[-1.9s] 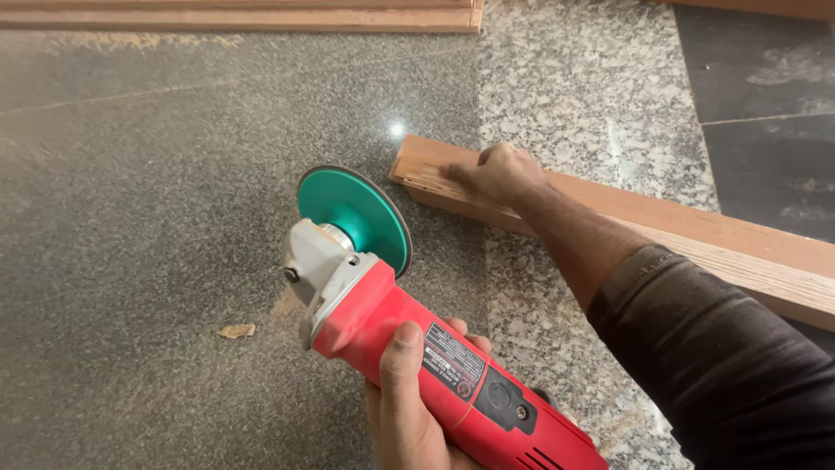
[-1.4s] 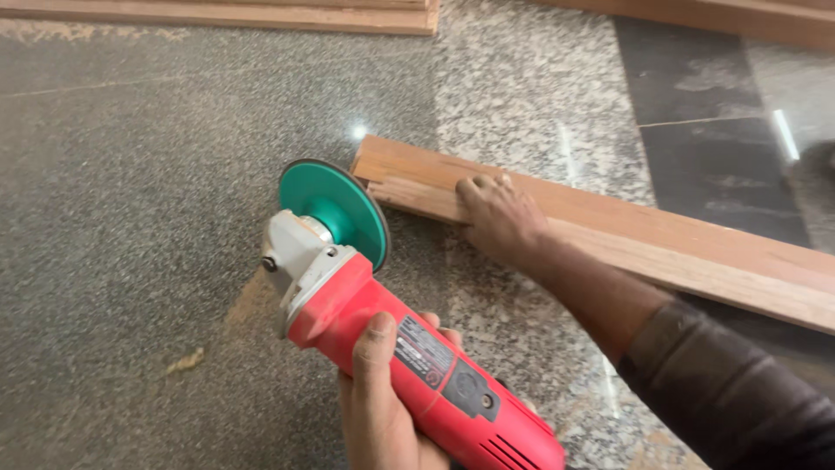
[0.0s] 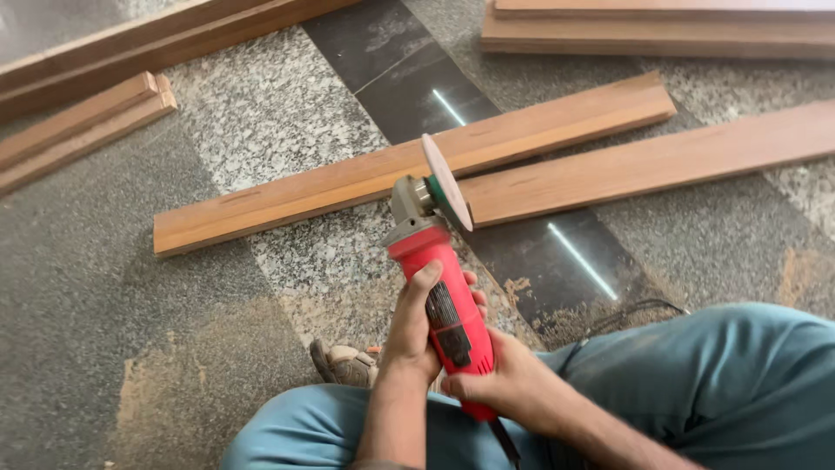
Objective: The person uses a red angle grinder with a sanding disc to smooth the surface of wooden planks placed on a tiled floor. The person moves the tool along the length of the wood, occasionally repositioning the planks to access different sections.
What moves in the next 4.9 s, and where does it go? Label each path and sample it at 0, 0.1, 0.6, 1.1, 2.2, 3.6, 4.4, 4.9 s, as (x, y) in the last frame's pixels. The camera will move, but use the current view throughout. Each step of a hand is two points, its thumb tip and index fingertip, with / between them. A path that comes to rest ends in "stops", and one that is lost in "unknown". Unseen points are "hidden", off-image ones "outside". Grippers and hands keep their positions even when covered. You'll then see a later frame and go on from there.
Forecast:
red angle grinder with sanding disc: (441, 285) (444, 287) (453, 283) (457, 281) (457, 285) (455, 274) (385, 263) (379, 250)
stepped wooden plank: (665, 159) (665, 159) (665, 159) (665, 159) (665, 159) (665, 159) (688, 152) (654, 151)
left hand: (431, 268)/(454, 265) (440, 263)/(456, 267) (453, 258)/(464, 276) (459, 258)/(471, 283) (458, 259)/(468, 284) (455, 246)/(465, 276) (379, 229)/(406, 252) (372, 226)/(391, 226)
right hand: (448, 387)/(449, 362) (452, 381)/(451, 355) (448, 367)/(448, 338) (448, 364)/(449, 341) (448, 365)/(447, 342) (440, 348)/(441, 327) (476, 208)/(498, 180) (462, 187)/(475, 185)

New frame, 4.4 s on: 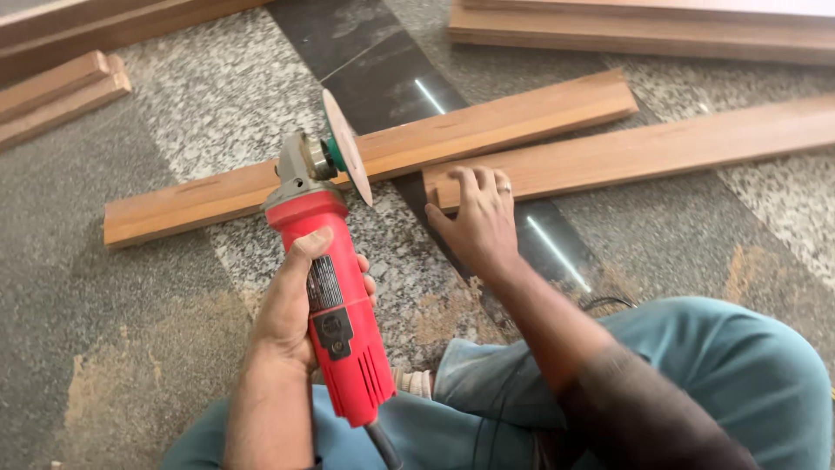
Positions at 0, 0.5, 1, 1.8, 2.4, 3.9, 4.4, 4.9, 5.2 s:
red angle grinder with sanding disc: (329, 272) (321, 258) (319, 267) (408, 286) (416, 286) (313, 256) (260, 271) (176, 298) (101, 357)
stepped wooden plank: (646, 154) (568, 155) (564, 162) (652, 164) (655, 163) (735, 164) outside outside (595, 86)
left hand: (320, 236)/(354, 259) (311, 234)/(337, 232) (306, 234)/(329, 230) (409, 256)/(427, 284) (418, 256)/(433, 280) (292, 242)/(325, 235) (217, 266)/(272, 237) (121, 297)/(194, 257) (39, 382)/(132, 312)
right hand: (435, 210)/(457, 181) (425, 187)/(438, 185) (426, 199)/(441, 194) (505, 227)/(509, 183) (505, 226)/(509, 183) (780, 132)/(790, 149) outside outside (678, 217)/(699, 171)

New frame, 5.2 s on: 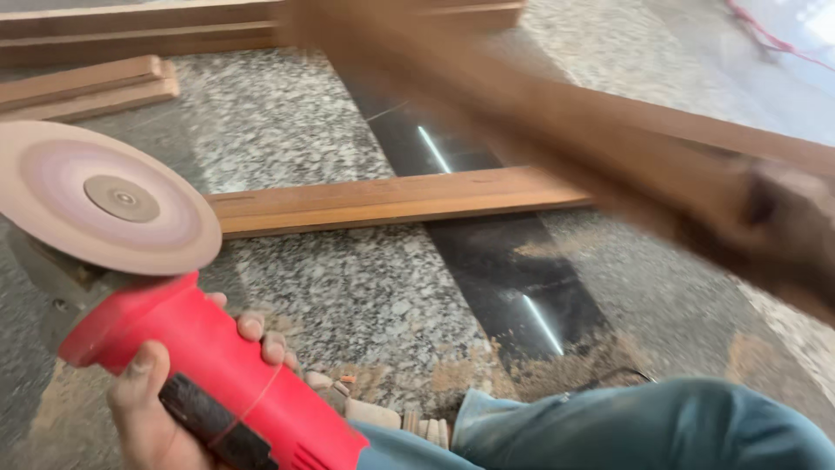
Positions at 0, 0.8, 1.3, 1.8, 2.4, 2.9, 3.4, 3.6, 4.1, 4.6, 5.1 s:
red angle grinder with sanding disc: (189, 333) (232, 326) (248, 323) (357, 315) (451, 335) (456, 336) (448, 339) stops
stepped wooden plank: (639, 170) (575, 274) (538, 271) (612, 270) (681, 287) (681, 287) (689, 287) (682, 285) (684, 288) stops
left hand: (141, 346)/(217, 295) (203, 311)/(253, 292) (228, 298)/(281, 303) (356, 296)/(384, 312) (462, 306)/(464, 310) (472, 316)/(467, 317) (471, 316)/(465, 323) (471, 319)/(465, 330) (474, 320)/(468, 335) (471, 319)/(465, 334) (470, 317)/(465, 328)
right hand: (705, 304)/(727, 264) (608, 279)/(606, 233) (375, 275)/(357, 248) (473, 280)/(464, 248) (434, 421)/(433, 407) (434, 424)/(437, 405) (563, 286)/(574, 243) (563, 285)/(569, 251) stops

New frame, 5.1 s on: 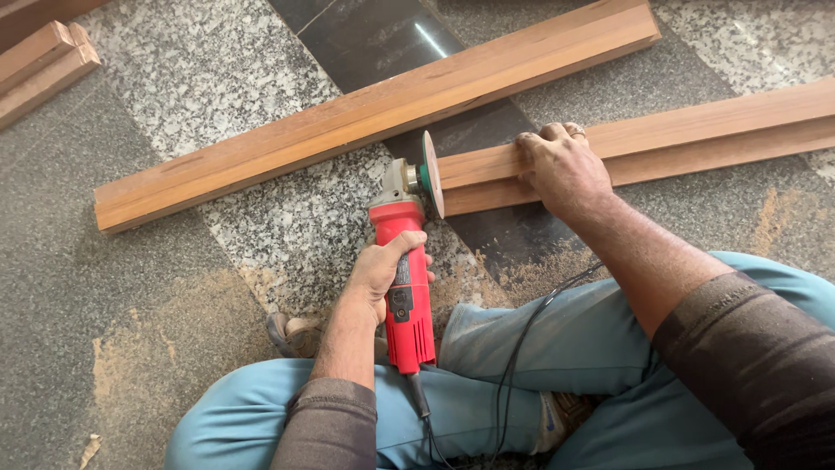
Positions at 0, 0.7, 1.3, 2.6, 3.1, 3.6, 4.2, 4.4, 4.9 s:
red angle grinder with sanding disc: (403, 258) (401, 255) (394, 243) (351, 238) (418, 256) (414, 256) (415, 245) (418, 242) (416, 250)
stepped wooden plank: (659, 144) (655, 144) (658, 151) (600, 158) (656, 149) (653, 140) (665, 137) (670, 136) (677, 128)
left hand: (420, 235)/(422, 247) (416, 232)/(419, 244) (409, 219)/(413, 232) (345, 206)/(364, 205) (432, 231)/(435, 244) (430, 234)/(431, 245) (430, 222)/(432, 239) (431, 216)/(433, 233) (432, 226)/(433, 242)
right hand: (521, 179)/(523, 139) (520, 179)/(521, 138) (513, 181)/(517, 144) (452, 192)/(441, 178) (525, 174)/(507, 140) (513, 172)/(500, 135) (512, 175)/(500, 139) (512, 175)/(500, 138) (512, 166)/(502, 134)

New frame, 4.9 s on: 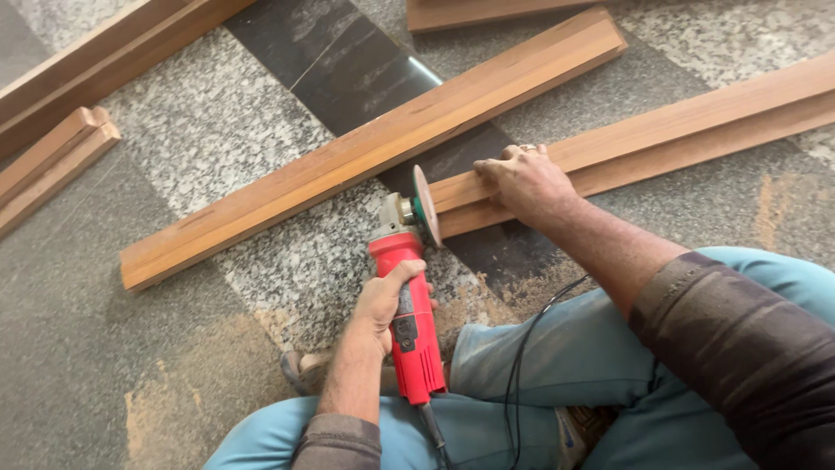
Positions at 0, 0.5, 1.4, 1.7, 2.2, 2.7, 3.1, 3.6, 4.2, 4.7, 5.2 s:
red angle grinder with sanding disc: (406, 290) (405, 272) (336, 312) (327, 296) (186, 338) (167, 362) (78, 420) (91, 410) (69, 408) (115, 411) (120, 431)
stepped wooden plank: (646, 145) (647, 145) (643, 158) (651, 151) (669, 90) outside (534, 175) (472, 187) (413, 193) (470, 143) (470, 143)
left hand: (418, 264)/(423, 279) (416, 248)/(421, 263) (330, 282)/(358, 287) (325, 271)/(356, 278) (154, 333)/(198, 294) (130, 364)/(170, 315) (40, 442)/(92, 366) (62, 410)/(106, 358) (27, 422)/(88, 364) (95, 438)/(107, 375) outside/(138, 386)
right hand: (492, 196)/(480, 166) (495, 196)/(480, 167) (460, 222)/(430, 202) (492, 208)/(482, 164) (461, 149)/(488, 93) (464, 293)/(468, 234) (482, 206)/(493, 145) (579, 148)/(612, 84) (376, 214)/(383, 187) outside/(240, 393) outside/(232, 460)

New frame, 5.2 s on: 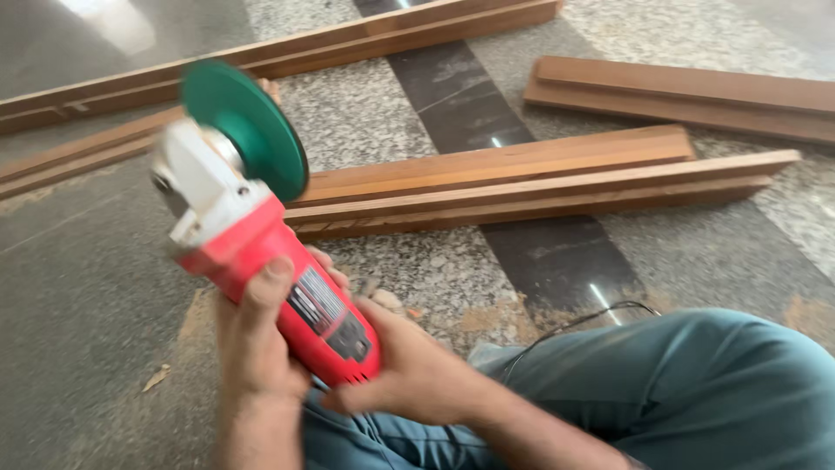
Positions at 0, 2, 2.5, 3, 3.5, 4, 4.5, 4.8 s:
red angle grinder with sanding disc: (274, 248) hidden hidden hidden (260, 213) (255, 285) (302, 293) (294, 292)
right hand: (329, 405)/(320, 320) (776, 393)/(793, 349) outside outside (451, 331)/(432, 284) (266, 351)/(265, 337) (285, 344)/(281, 344) (279, 340)/(275, 343)

